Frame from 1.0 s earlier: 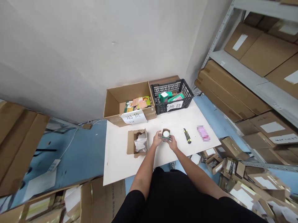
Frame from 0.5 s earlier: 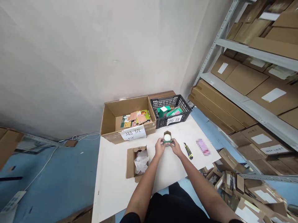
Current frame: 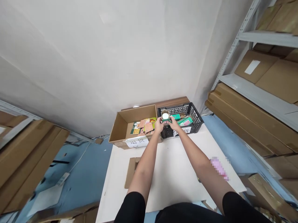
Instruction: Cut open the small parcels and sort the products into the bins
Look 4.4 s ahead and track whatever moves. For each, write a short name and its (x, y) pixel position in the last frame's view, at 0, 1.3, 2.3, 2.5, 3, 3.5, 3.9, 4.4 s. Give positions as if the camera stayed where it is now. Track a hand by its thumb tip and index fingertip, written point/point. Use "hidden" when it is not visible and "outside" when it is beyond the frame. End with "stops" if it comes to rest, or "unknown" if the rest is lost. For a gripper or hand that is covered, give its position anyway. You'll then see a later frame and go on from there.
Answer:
small open carton with white packing paper: (134, 172) (154, 172) outside hidden hidden hidden hidden hidden
left hand: (166, 121)/(163, 116) (153, 188)/(152, 186) outside outside (196, 192)/(198, 179) outside outside outside
right hand: (166, 121)/(166, 117) (156, 191)/(153, 183) outside outside (207, 191)/(208, 176) outside outside outside

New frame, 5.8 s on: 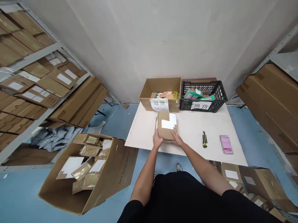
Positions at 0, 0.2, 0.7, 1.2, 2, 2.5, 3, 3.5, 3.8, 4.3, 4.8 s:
taped cardboard parcel with white labels: (167, 125) (171, 124) (178, 123) (178, 125) (173, 126) (172, 127) (173, 127) (175, 127) (177, 127) (179, 128) (179, 129)
yellow and black utility knife: (204, 139) (204, 139) (204, 136) (199, 134) (177, 121) (178, 122) (180, 130) (182, 142) (186, 145) (180, 127) (183, 134)
left hand: (164, 137)/(159, 128) (177, 136)/(174, 129) (166, 126)/(171, 115) (172, 133)/(172, 121) (170, 133)/(174, 122) (170, 133)/(174, 121) (170, 132)/(173, 121) (170, 132)/(173, 121) (172, 133)/(173, 121) (175, 136)/(175, 124) (176, 137)/(175, 124)
right hand: (170, 141)/(170, 129) (179, 140)/(179, 129) (202, 138)/(204, 132) (198, 133)/(200, 129) (176, 123)/(177, 116) (177, 125)/(177, 118) (178, 132)/(177, 125) (180, 144)/(179, 136) (187, 152)/(184, 142) (180, 131)/(178, 123) (181, 139)/(181, 133)

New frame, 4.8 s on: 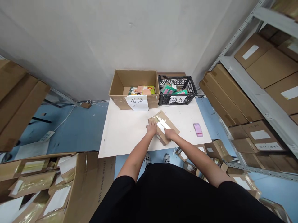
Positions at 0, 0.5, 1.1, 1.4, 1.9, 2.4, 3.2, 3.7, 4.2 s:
taped cardboard parcel with white labels: (163, 127) (164, 127) (162, 128) (162, 128) (162, 127) (162, 127) (161, 124) (159, 124) (156, 127)
yellow and black utility knife: (166, 130) (180, 140) (178, 123) (182, 132) (182, 133) (186, 136) (170, 112) (174, 126) (177, 127)
left hand: (160, 135)/(157, 122) (160, 135)/(156, 122) (164, 136)/(155, 131) (169, 135)/(166, 127) (169, 134)/(166, 127) (169, 134)/(167, 127) (155, 129)/(153, 125) (157, 139)/(162, 128) (167, 137)/(161, 127)
right hand: (166, 136)/(164, 130) (181, 143)/(176, 137) (174, 125)/(179, 119) (180, 128)/(181, 128) (178, 129)/(180, 130) (181, 132)/(183, 134) (166, 113)/(170, 112) (167, 130)/(173, 127) (175, 123)/(175, 123)

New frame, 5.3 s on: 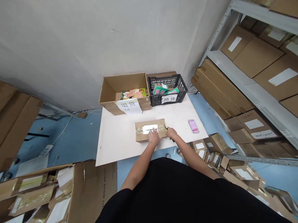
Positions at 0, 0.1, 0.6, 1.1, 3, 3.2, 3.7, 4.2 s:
taped cardboard parcel with white labels: (151, 130) (151, 130) (151, 130) (153, 130) (147, 129) (140, 130) (146, 128) (147, 128)
yellow and black utility knife: (170, 133) (171, 134) (173, 137) (169, 132) (157, 129) (152, 127) (158, 132) (156, 131)
left hand: (163, 137)/(156, 129) (162, 136)/(156, 129) (160, 136)/(156, 128) (151, 130)/(144, 121) (143, 138)/(139, 134) (130, 141)/(129, 138) (144, 136)/(138, 131) (143, 138)/(139, 134)
right hand: (166, 134)/(167, 132) (167, 135)/(167, 134) (169, 134)/(170, 134) (164, 132)/(170, 130) (152, 126)/(156, 126) (150, 123)/(151, 125) (154, 127)/(156, 129) (151, 127)/(154, 127)

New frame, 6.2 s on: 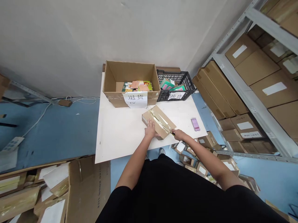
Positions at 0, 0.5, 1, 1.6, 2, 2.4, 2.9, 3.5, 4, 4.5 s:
taped cardboard parcel with white labels: (159, 123) (161, 123) (160, 126) (159, 125) (159, 125) (161, 123) (168, 124) stops
yellow and black utility knife: (174, 133) (176, 126) (177, 126) (177, 127) (181, 129) (173, 122) (177, 127) (176, 108) (183, 125) (182, 126)
left hand: (160, 136)/(154, 121) (169, 133)/(159, 125) (169, 133)/(163, 125) (167, 132)/(162, 124) (167, 130)/(162, 123) (156, 123)/(150, 118) (162, 128)/(168, 123) (171, 132)/(168, 125) unknown
right hand: (175, 138)/(172, 134) (172, 124)/(177, 121) (177, 120)/(176, 122) (175, 122)/(177, 124) (179, 124)/(180, 126) (170, 122)/(174, 120) (174, 124)/(178, 122) (174, 112)/(178, 108) (182, 121)/(182, 122) (178, 125)/(180, 124)

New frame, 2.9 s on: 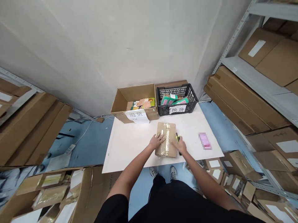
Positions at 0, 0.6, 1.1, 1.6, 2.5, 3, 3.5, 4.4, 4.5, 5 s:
taped cardboard parcel with white labels: (166, 139) (165, 138) (165, 138) (165, 138) (159, 137) (157, 135) (149, 137) stops
yellow and black utility knife: (178, 143) (177, 121) (186, 140) (185, 142) (187, 138) stops
left hand: (160, 143)/(166, 138) (169, 149)/(167, 141) unknown
right hand: (172, 140)/(177, 138) (172, 127)/(178, 122) (181, 137)/(182, 138) (178, 141)/(180, 140) (185, 137)/(188, 135) (164, 134)/(172, 127) (151, 131)/(160, 123) (158, 138)/(160, 129) (158, 137)/(160, 130) (163, 138)/(166, 132)

